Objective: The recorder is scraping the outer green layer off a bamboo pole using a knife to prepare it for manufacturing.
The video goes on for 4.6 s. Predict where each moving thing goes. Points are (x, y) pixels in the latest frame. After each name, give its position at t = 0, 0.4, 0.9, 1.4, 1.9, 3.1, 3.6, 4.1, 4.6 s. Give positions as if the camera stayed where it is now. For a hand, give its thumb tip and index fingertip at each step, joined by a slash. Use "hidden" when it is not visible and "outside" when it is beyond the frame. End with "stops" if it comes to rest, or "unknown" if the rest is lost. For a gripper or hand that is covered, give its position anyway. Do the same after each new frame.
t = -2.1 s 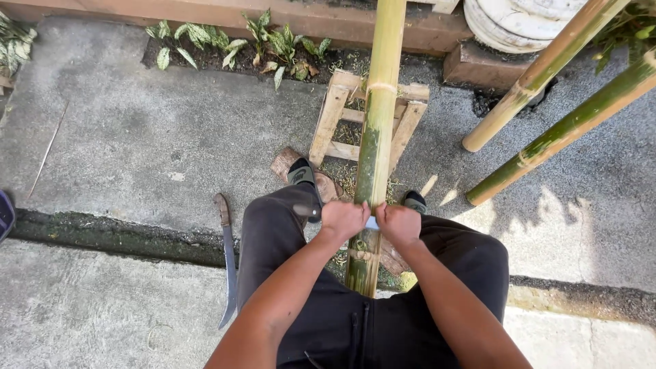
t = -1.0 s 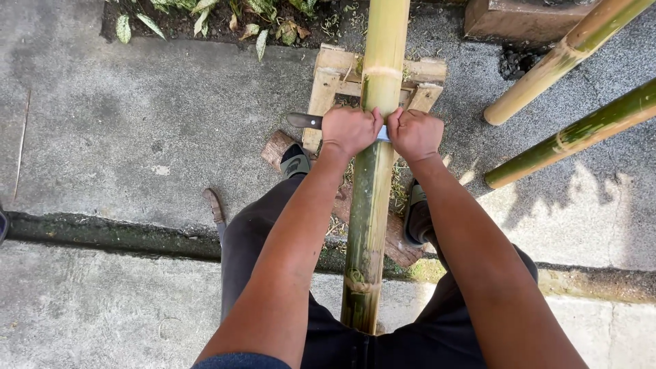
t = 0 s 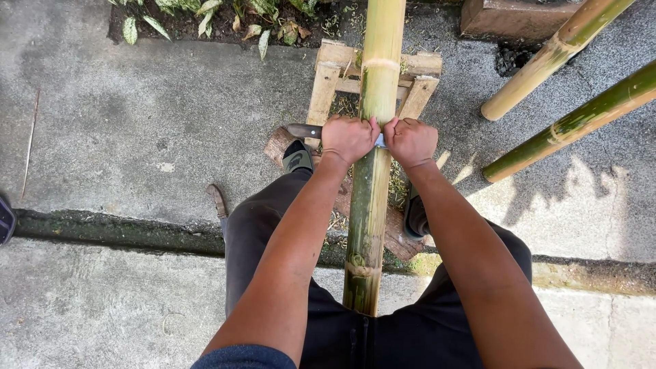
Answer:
knife with dark wooden handle: (355, 137) (355, 136) (359, 104) (360, 146) (360, 195) (363, 123) (359, 160) (358, 198) (360, 157)
left hand: (373, 119)/(359, 140) (374, 117)/(359, 139) (379, 86)/(363, 109) (379, 129)/(364, 149) (376, 179)/(360, 196) (382, 104)/(366, 125) (379, 142)/(364, 159) (376, 184)/(362, 200) (377, 143)/(361, 163)
right hand: (392, 116)/(395, 133) (392, 115)/(396, 133) (397, 84)/(400, 103) (398, 128)/(401, 145) (394, 180)/(398, 195) (400, 101)/(404, 120) (397, 141)/(401, 158) (394, 184)/(398, 198) (395, 143)/(399, 161)

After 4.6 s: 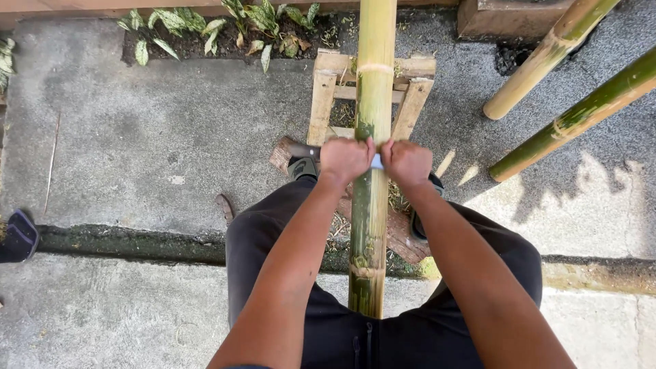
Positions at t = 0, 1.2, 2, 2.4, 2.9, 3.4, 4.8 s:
knife with dark wooden handle: (355, 157) (349, 230) (340, 101) (340, 105) (342, 114) (343, 132) (347, 109)
left hand: (370, 142)/(356, 162) (362, 213)/(352, 229) (354, 80)/(346, 102) (354, 84)/(347, 107) (355, 94)/(347, 118) (356, 110)/(349, 132) (363, 89)/(355, 118)
right hand: (387, 142)/(393, 159) (379, 211)/(387, 225) (370, 75)/(378, 90) (371, 79)/(379, 94) (371, 89)/(381, 106) (373, 106)/(383, 121) (379, 83)/(388, 100)

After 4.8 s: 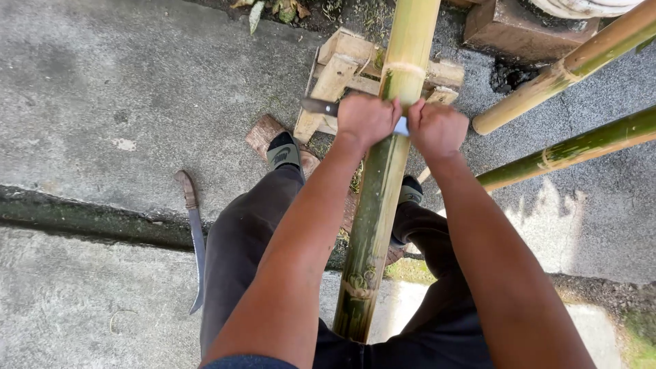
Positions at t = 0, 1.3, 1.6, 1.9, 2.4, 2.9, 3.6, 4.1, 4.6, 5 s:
knife with dark wooden handle: (373, 119) (372, 149) (372, 148) (373, 107) (368, 146) (374, 120) (370, 171) (367, 192) (361, 202) (362, 197)
left hand: (397, 102)/(378, 130) (393, 131)/(375, 150) (395, 127)/(376, 147) (397, 90)/(375, 114) (394, 124)/(373, 146) (399, 103)/(378, 124) (391, 155)/(372, 171) (387, 177)/(369, 197) (382, 187)/(362, 207) (382, 181)/(364, 198)
right hand: (418, 100)/(422, 121) (415, 132)/(418, 150) (414, 130)/(416, 147) (415, 90)/(418, 112) (413, 128)/(414, 145) (419, 105)/(419, 123) (411, 158)/(414, 175) (407, 180)/(409, 197) (401, 190)/(405, 209) (405, 183)/(407, 202)

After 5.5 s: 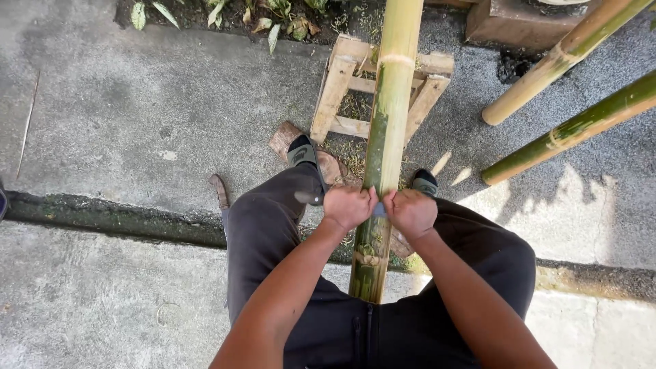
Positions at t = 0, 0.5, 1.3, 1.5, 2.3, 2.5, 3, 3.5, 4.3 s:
knife with dark wooden handle: (358, 205) (360, 191) (357, 200) (357, 210) (403, 178) (426, 177) stops
long, partly scraped bamboo pole: (387, 123) (387, 123) (387, 123) (387, 123) (387, 123) (387, 123) (387, 123) (378, 137) (372, 134)
left hand: (374, 186)/(361, 203) (378, 173)/(363, 190) (373, 181)/(361, 196) (372, 195)/(360, 209) (403, 173)/(396, 180) (410, 201)/(402, 186) (392, 267)/(373, 273) (387, 229)/(362, 190) (383, 219)/(340, 184)
right hand: (391, 186)/(397, 201) (395, 173)/(401, 188) (392, 181)/(398, 196) (390, 196)/(395, 209) (379, 226)/(382, 208) (404, 203)/(406, 205) (407, 193)/(409, 198) (411, 190)/(410, 194) (412, 187)/(408, 194)

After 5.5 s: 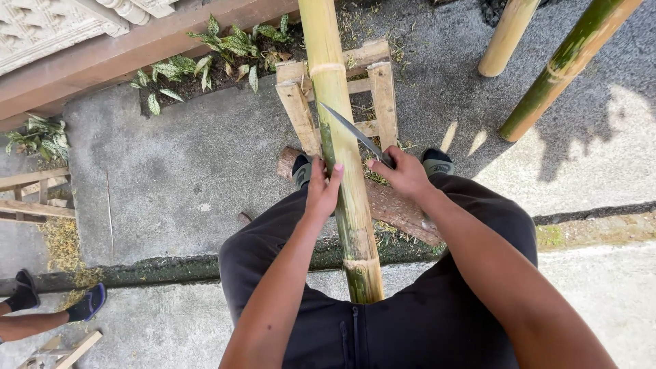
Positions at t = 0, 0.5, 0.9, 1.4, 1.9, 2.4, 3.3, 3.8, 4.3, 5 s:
knife with dark wooden handle: (369, 145) (354, 156) (353, 156) (349, 146) (355, 157) (347, 133) (344, 118) (348, 125) (360, 155) (359, 136)
long, partly scraped bamboo pole: (339, 133) (337, 122) (339, 120) (341, 122) (343, 119) (342, 121) (341, 121) (342, 123) (345, 119) (344, 116)
left hand: (340, 166)/(318, 158) (356, 157)/(326, 141) (357, 154)/(326, 140) (353, 141)/(325, 139) (361, 149)/(332, 136) (352, 131)/(322, 135) (353, 119)/(326, 132) (355, 121)/(328, 128) (363, 151)/(324, 138) (357, 130)/(334, 129)
right hand: (370, 164)/(383, 166) (354, 165)/(377, 168) (354, 164)/(376, 169) (350, 152)/(371, 159) (355, 163)/(377, 168) (349, 142)/(373, 154) (349, 132)/(369, 155) (350, 134)/(374, 152) (362, 163)/(389, 167) (358, 144)/(389, 154)

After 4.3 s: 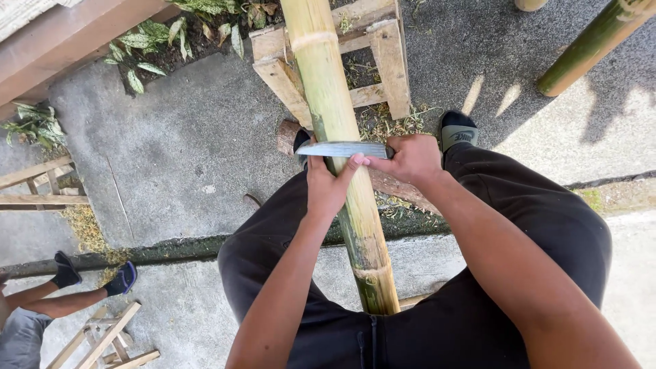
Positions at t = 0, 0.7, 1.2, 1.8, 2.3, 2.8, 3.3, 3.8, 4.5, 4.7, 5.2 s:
knife with dark wooden handle: (361, 150) (357, 127) (340, 95) (353, 93) (357, 129) (362, 144) (348, 93) (356, 96) (364, 98) (346, 52) (366, 97)
long, partly scraped bamboo pole: (333, 117) (332, 111) (332, 111) (340, 111) stops
left hand: (361, 155)/(315, 135) (350, 128)/(325, 121) (341, 104)/(322, 109) (346, 97)/(331, 108) (346, 136)/(336, 130) (349, 149)/(341, 139) (349, 102)/(327, 105) (345, 101)/(335, 113) (355, 101)/(328, 108) (353, 60)/(325, 93) (357, 100)/(322, 103)
right hand: (362, 163)/(398, 158) (356, 141)/(396, 144) (347, 116)/(382, 136) (352, 111)/(389, 130) (358, 146)/(401, 142) (359, 161)/(405, 153) (359, 116)/(390, 142) (353, 113)/(398, 114) (362, 114)/(402, 120) (354, 78)/(381, 115) (364, 114)/(403, 123)

